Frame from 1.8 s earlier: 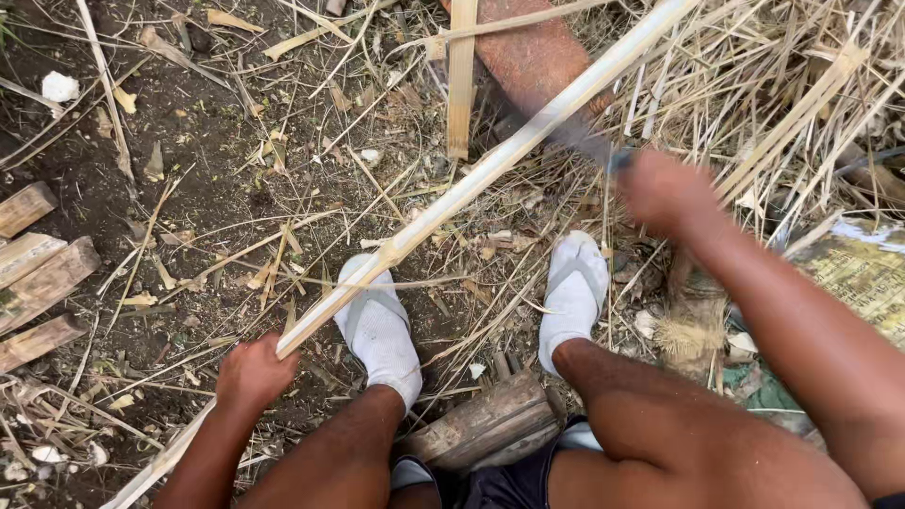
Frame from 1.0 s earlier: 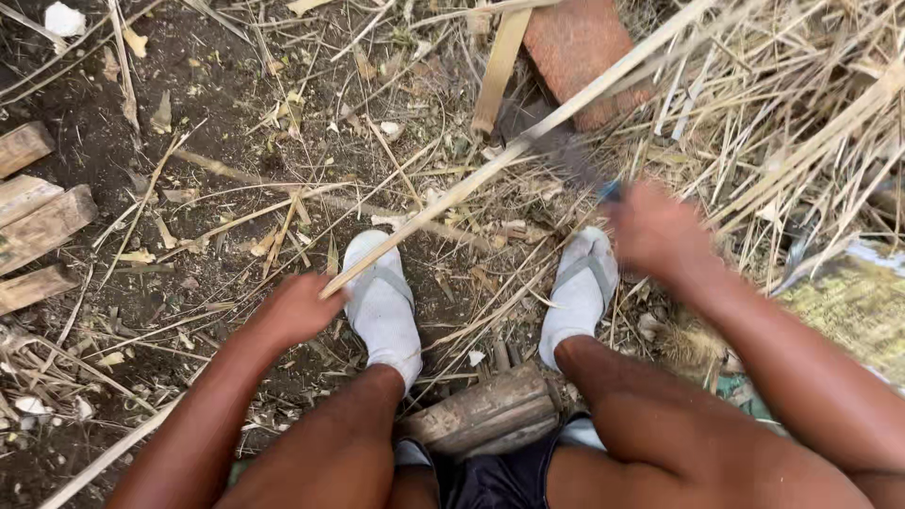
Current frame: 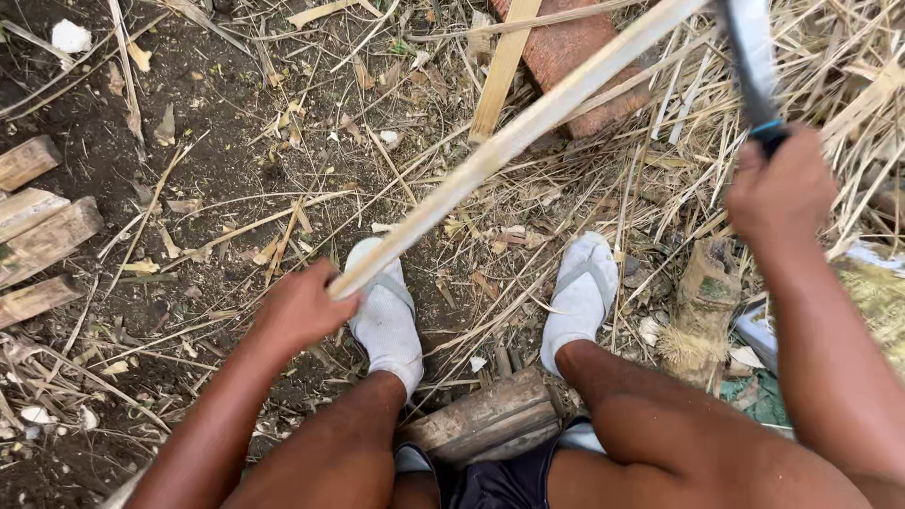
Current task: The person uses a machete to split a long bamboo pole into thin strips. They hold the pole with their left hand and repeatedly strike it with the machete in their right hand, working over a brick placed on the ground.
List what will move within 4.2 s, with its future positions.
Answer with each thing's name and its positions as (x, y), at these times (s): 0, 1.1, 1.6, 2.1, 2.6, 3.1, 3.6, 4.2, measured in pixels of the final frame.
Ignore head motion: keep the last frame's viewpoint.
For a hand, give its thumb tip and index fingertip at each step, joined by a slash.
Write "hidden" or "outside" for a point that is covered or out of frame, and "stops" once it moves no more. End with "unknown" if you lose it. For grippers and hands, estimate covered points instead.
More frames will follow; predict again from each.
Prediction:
machete with blue-trimmed handle: (749, 59) (503, 175) (684, 123) (547, 194) (565, 148) (695, 62) (583, 153) (714, 44)
long bamboo strip: (431, 212) (441, 200) (425, 216) (428, 210) (437, 199) (417, 226) (443, 202) (440, 198)
left hand: (353, 302)/(336, 287) (349, 311)/(335, 312) (364, 277)/(351, 274) (393, 242)/(385, 240) (371, 258)/(356, 261) (331, 311)/(316, 286) (390, 266)/(360, 267) (298, 330)/(278, 329)
right hand: (755, 150)/(789, 143) (594, 200)/(622, 196) (680, 179)/(706, 178) (577, 232)/(611, 227) (615, 196)/(639, 202) (709, 138)/(740, 152) (627, 202)/(649, 203) (728, 124)/(751, 139)

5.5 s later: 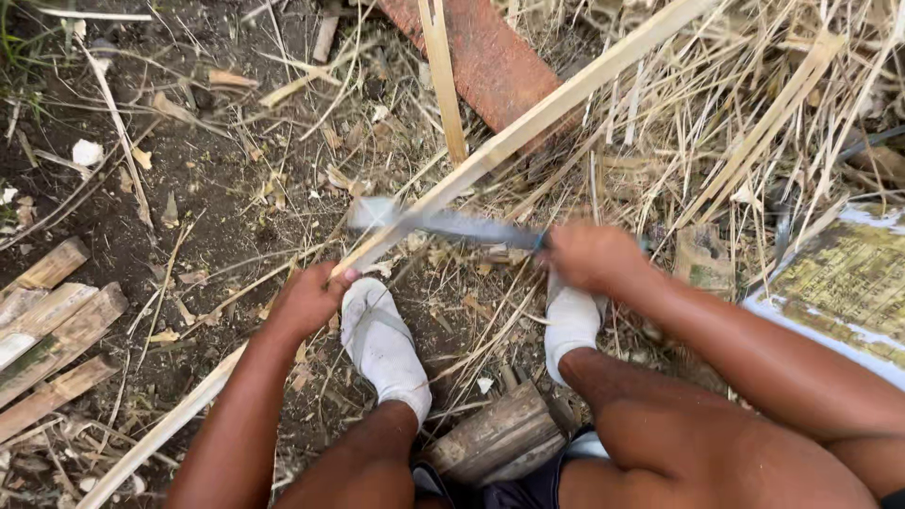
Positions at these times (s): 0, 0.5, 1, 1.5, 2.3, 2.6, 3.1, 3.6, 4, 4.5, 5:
machete with blue-trimmed handle: (474, 228) (808, 29) (882, 33) (466, 249) (623, 74) (644, 87) (454, 278) (548, 112) (821, 24) (596, 93) (562, 113)
long bamboo strip: (396, 230) (391, 233) (387, 236) (395, 250) (400, 265) (390, 275) (395, 271) (390, 286) (407, 262) stops
left hand: (354, 271)/(342, 273) (341, 276)/(325, 286) (330, 312)/(298, 287) (368, 280)/(355, 275) (333, 328)/(324, 319) (302, 366)/(289, 340) (386, 298)/(374, 295) (364, 327)/(350, 338) (310, 379)/(297, 382) (367, 340)/(348, 320) (344, 354)/(333, 346)
right hand: (545, 251)/(575, 250) (793, 68)/(808, 88) (839, 75)/(871, 91) (538, 263)/(567, 248) (641, 139)/(671, 149) (684, 146)/(707, 158) (541, 276)/(561, 273) (593, 198)/(621, 201) (817, 56)/(809, 77) (649, 159)/(682, 157) (612, 170)/(626, 181)

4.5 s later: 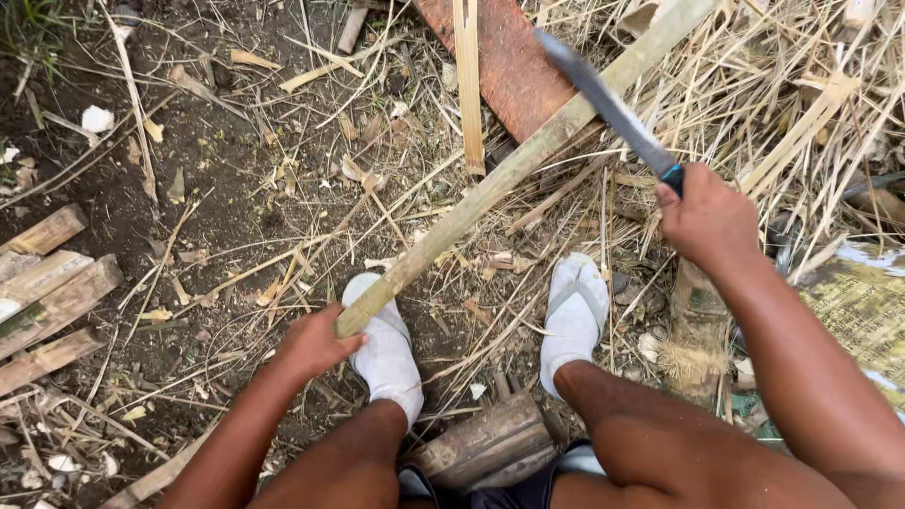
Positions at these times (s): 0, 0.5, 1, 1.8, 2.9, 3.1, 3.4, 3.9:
machete with blue-trimmed handle: (615, 113) (580, 129) (584, 134) (617, 144) (576, 145) (540, 225) (555, 223) (779, 140)
long bamboo strip: (417, 260) (410, 263) (392, 279) (403, 271) (400, 269) (390, 288) (397, 277) (305, 249)
left hand: (368, 339)/(349, 317) (342, 351)/(331, 342) (339, 355)/(322, 358) (340, 358)/(326, 350) (328, 362)/(320, 357) (326, 374)/(318, 368) (323, 373)/(314, 374) (256, 340)/(249, 324)
right hand: (662, 182)/(694, 182) (625, 189)/(638, 202) (610, 199)/(618, 218) (633, 206)/(635, 208) (621, 207)/(628, 220) (581, 260)/(594, 275) (565, 275)/(572, 279) (660, 218)/(666, 209)

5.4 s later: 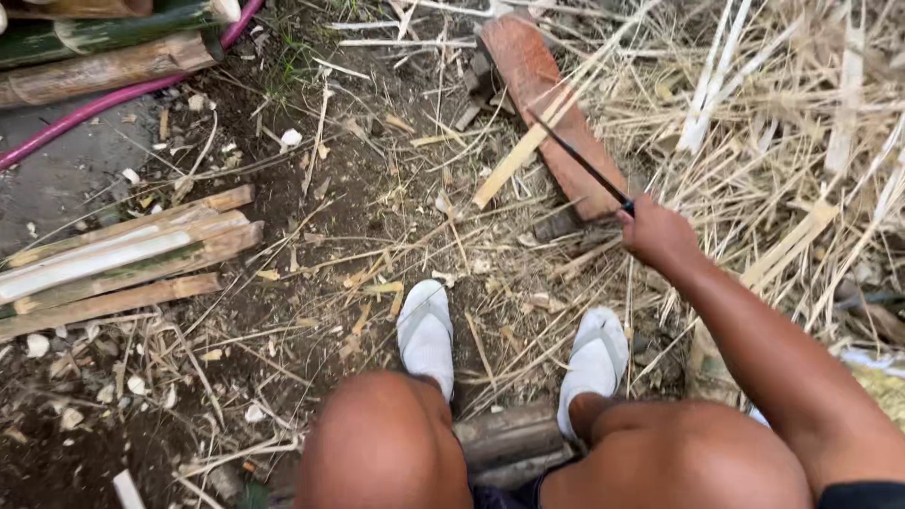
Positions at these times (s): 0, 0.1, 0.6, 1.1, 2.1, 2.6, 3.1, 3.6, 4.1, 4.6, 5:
machete with blue-trimmed handle: (583, 164) (585, 138) (616, 213) (564, 205) (607, 198) (508, 301) (537, 246) (686, 175) (543, 241) (650, 190) (620, 207)
long bamboo strip: hidden hidden (426, 192) (410, 262) (478, 265) (492, 269) (475, 275) (480, 278) (486, 278) (443, 273) (430, 276)
left hand: (458, 450)/(462, 367) (222, 326)/(111, 203) (380, 205)/(389, 203) (338, 317)/(321, 278) (428, 304)/(414, 297) (422, 314)/(412, 298) (419, 315)/(411, 306) (423, 327)/(413, 318) (427, 326)/(422, 320) (339, 335)/(319, 325) (304, 335)/(297, 325)
right hand: (621, 213)/(640, 211) (621, 207)/(637, 204) (622, 278)/(637, 285) (598, 264)/(612, 257) (622, 255)/(639, 263) (590, 292)/(598, 291) (594, 270)/(608, 263) (667, 206)/(683, 214) (593, 259)/(609, 250) (656, 239)/(680, 244) (634, 265)/(657, 261)

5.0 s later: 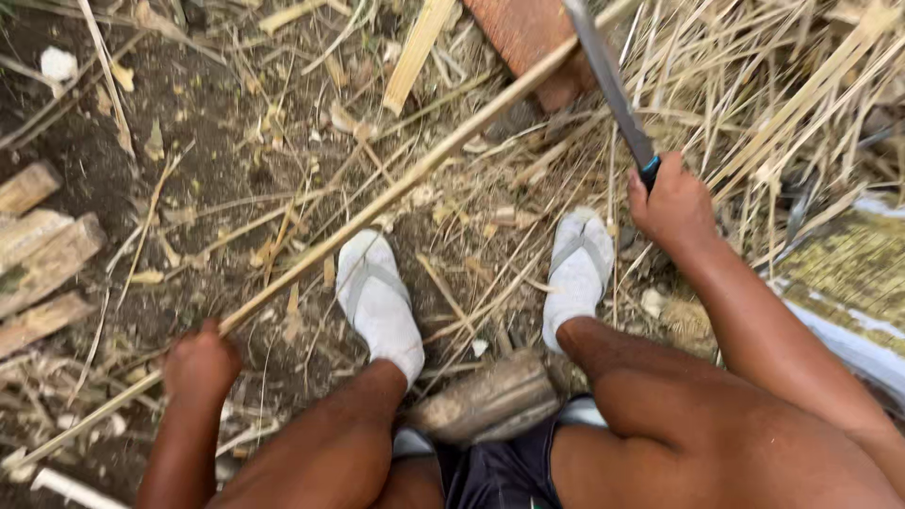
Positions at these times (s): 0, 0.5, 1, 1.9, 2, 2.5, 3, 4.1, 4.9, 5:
machete with blue-trimmed handle: (611, 88) (615, 86) (634, 63) (484, 203) (622, 64) (592, 59) (541, 99) outside (615, 63) (593, 73)
long bamboo strip: (368, 215) (375, 208) (373, 228) (406, 228) (401, 228) (412, 216) (394, 230) (393, 222) (376, 234) (385, 238)
left hand: (225, 338)/(214, 326) (372, 234)/(365, 228) (265, 334)/(237, 314) (360, 282)/(338, 272) (358, 292)/(337, 281) (313, 318)/(292, 301) (353, 287)/(332, 271) (354, 281)/(339, 266) (299, 317)/(280, 310) (316, 315)/(293, 305)
right hand: (632, 177)/(663, 164) (633, 179)/(665, 175) (646, 141)/(680, 126) (578, 208)/(599, 200) (627, 127)/(655, 133) (634, 133)/(656, 146) (588, 174)/(612, 181) (788, 3)/(822, 29) (651, 153)/(681, 155) (627, 165)/(659, 177)

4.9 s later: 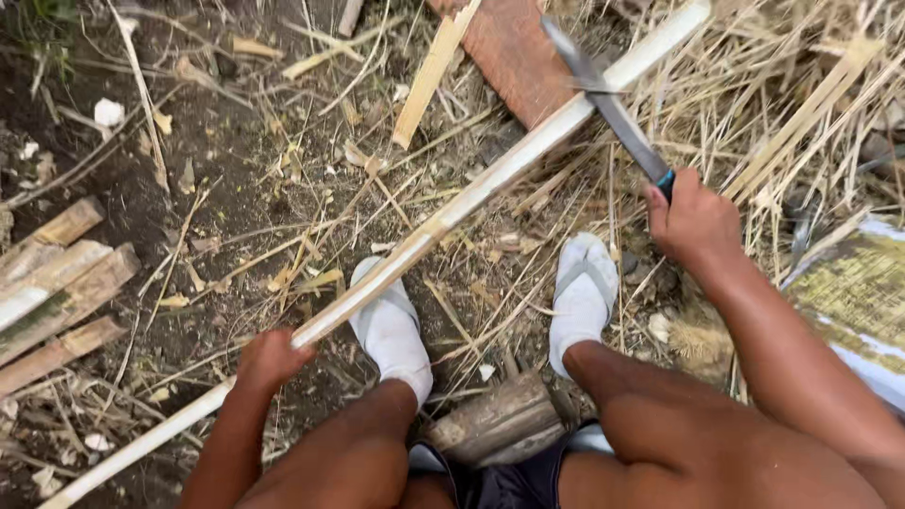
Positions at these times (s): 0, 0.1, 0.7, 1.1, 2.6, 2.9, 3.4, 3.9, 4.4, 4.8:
machete with blue-trimmed handle: (611, 107) (591, 118) (517, 164) (564, 146) (842, 11) (600, 90) (468, 218) (562, 99) (519, 176) (704, 24)
long bamboo strip: (389, 266) (397, 269) (405, 268) (391, 276) (395, 274) (400, 251) (408, 245) (409, 252) (417, 243) (413, 245)
left hand: (316, 347)/(297, 340) (332, 345)/(310, 335) (363, 314)/(342, 310) (318, 349)/(296, 346) (340, 349)/(320, 326) (357, 302)/(340, 282) (404, 271)/(371, 271) (379, 300)/(347, 294) (346, 322)/(315, 317) (343, 326)/(312, 323)
right hand: (649, 189)/(678, 190) (627, 201)/(658, 211) (572, 219)/(587, 215) (607, 181)/(628, 181) (809, 52)/(823, 67) (656, 167)/(687, 150) (539, 232)/(562, 221) (595, 180)/(626, 182) (578, 215)/(603, 214) (739, 90)/(770, 94)

